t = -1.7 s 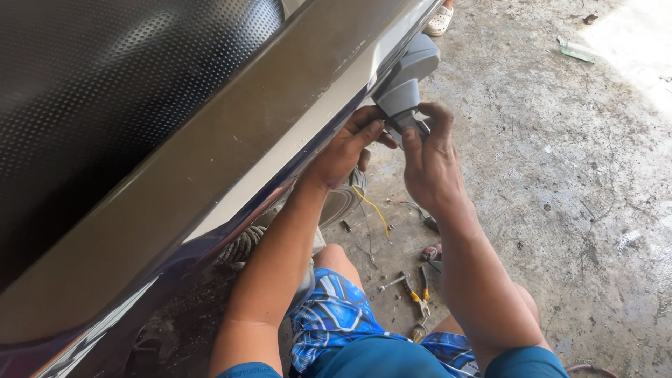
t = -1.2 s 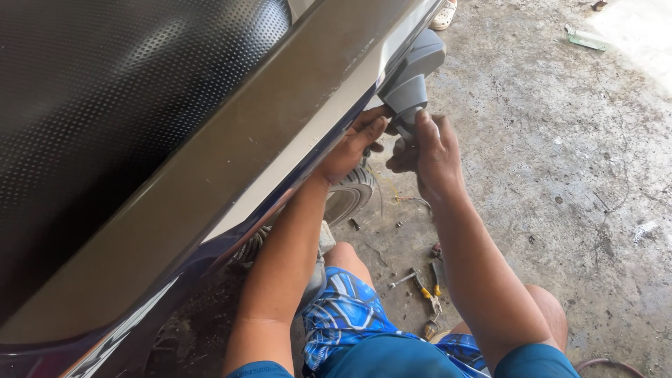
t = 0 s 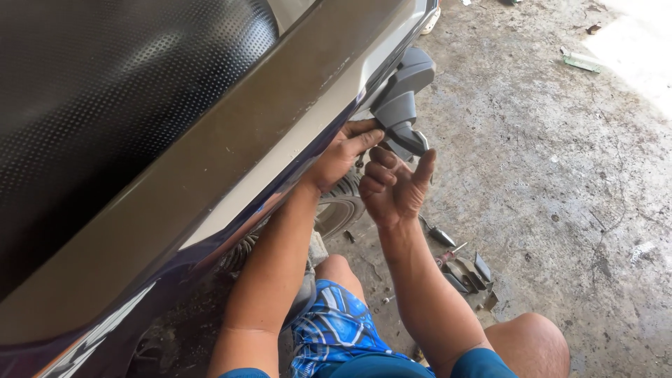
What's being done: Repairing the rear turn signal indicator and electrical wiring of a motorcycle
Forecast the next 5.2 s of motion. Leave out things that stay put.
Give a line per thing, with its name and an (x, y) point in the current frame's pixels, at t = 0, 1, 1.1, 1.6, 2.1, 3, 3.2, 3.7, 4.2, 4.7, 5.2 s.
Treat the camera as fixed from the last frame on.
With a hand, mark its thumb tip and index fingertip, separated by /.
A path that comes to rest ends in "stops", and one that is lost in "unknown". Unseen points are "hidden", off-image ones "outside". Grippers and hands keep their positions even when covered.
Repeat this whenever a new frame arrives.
black cable with yellow wire leads: (360, 159) (359, 159) (362, 156) (359, 157) (363, 155) (375, 145) hidden hidden hidden hidden (370, 167)
small metal nut: (359, 164) hidden hidden (360, 166) (363, 163) (373, 151) (371, 151) hidden hidden hidden hidden
left hand: (383, 131)/(392, 131) (378, 129)/(389, 130) (375, 128)/(385, 130) (373, 128)/(385, 132) (372, 128)/(380, 138) (372, 129)/(379, 136) (374, 131)/(382, 138) (388, 131)/(395, 132) (396, 136)/(403, 126) (385, 135)/(394, 125) (375, 142)/(392, 118)
right hand: (439, 153)/(395, 156) (356, 171)/(363, 158) (351, 170)/(358, 158) (360, 172)/(355, 171) (361, 171)/(355, 163) (372, 158)/(360, 160) (367, 153)/(356, 162) (368, 129)/(354, 145) (376, 129)/(361, 140) (373, 132)/(358, 151) (439, 165)/(432, 149)

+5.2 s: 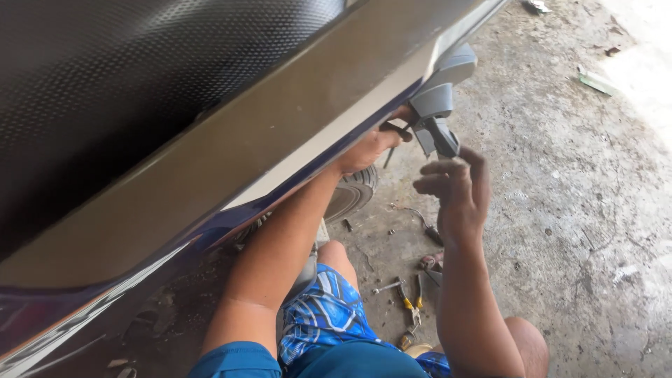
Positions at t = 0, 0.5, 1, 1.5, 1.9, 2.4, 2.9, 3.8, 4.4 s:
black turn signal indicator: (443, 138) (442, 137) (440, 134) (443, 125) (435, 126) (432, 130) (431, 130) (428, 130) (433, 135)
black cable with yellow wire leads: (390, 155) (382, 162) (371, 166) (366, 195) (382, 157) (392, 170) (391, 173) (399, 166) (397, 154)
left hand: (399, 130)/(419, 108) (398, 143)/(399, 112) (403, 124)/(397, 112) (367, 130)/(367, 107) (393, 140)/(405, 112) (403, 112)/(396, 101) (405, 107)/(402, 102) (408, 107)/(403, 105) (405, 114)/(404, 114)
right hand: (463, 161)/(455, 145) (436, 136)/(446, 120) (433, 135)/(445, 118) (443, 122)/(448, 110) (429, 128)/(441, 110) (422, 133)/(437, 114) (423, 130)/(436, 112) (419, 132)/(439, 110) (420, 138)/(443, 117)

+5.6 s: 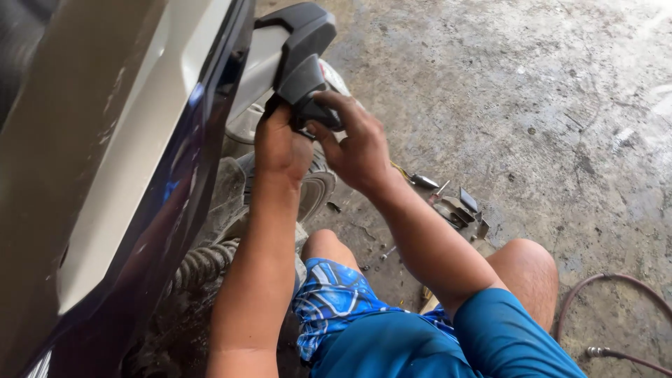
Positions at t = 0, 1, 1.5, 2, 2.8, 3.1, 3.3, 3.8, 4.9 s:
black cable with yellow wire leads: (304, 134) (303, 147) (296, 148) (287, 151) (279, 156) (280, 156) (282, 156) (279, 159) (257, 169)
left hand: (300, 80)/(297, 80) (309, 87)/(298, 77) (307, 90)/(296, 76) (307, 92)/(299, 75) (307, 89)/(300, 75) (308, 91)/(299, 76) (308, 91)/(302, 78) (306, 92)/(299, 77) (297, 99)/(292, 79)
right hand: (306, 123)/(315, 94) (317, 123)/(331, 95) (313, 129)/(335, 102) (313, 120)/(339, 78) (332, 107)/(336, 100) (322, 131)/(337, 102) (317, 123)/(345, 121) (317, 129)/(340, 103) (316, 119)/(331, 95)

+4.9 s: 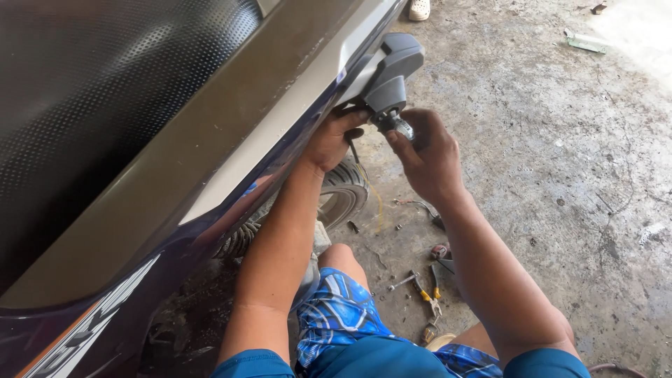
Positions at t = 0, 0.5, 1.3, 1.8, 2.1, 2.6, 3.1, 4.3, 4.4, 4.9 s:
black cable with yellow wire leads: (354, 151) (327, 121) stops
left hand: (372, 111)/(369, 94) (376, 168)/(371, 159) (382, 109)/(383, 109) (382, 108)/(389, 107) (380, 110)/(386, 111) stops
right hand: (392, 129)/(408, 113) (383, 141)/(404, 118) (390, 135)/(407, 116) (391, 143)/(407, 122) (380, 161)/(424, 102) (397, 135)/(412, 131) (408, 130)/(437, 103) (396, 139)/(406, 129) (396, 140)/(405, 128) (400, 135)/(403, 125)

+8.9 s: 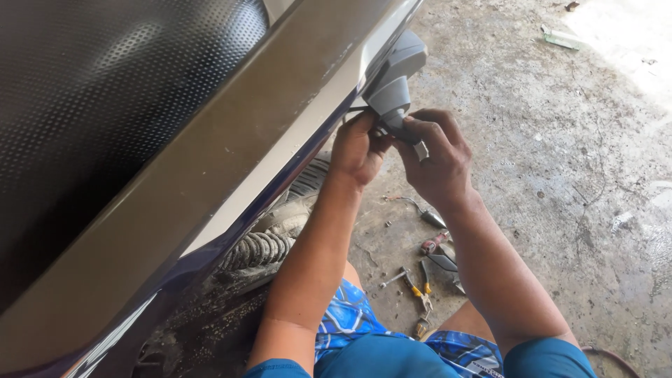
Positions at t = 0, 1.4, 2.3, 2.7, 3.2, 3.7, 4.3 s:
left hand: (383, 106)/(382, 112) (389, 106)/(391, 103) (387, 107)/(386, 106) (384, 109)/(386, 107) (387, 108)/(391, 101) (389, 108)/(383, 104) (390, 106)/(386, 102)
right hand: (398, 135)/(406, 123) (394, 138)/(411, 119) (396, 138)/(411, 117) (394, 138)/(413, 116) (395, 135)/(413, 116) (386, 132)/(404, 109) (383, 132)/(409, 112)

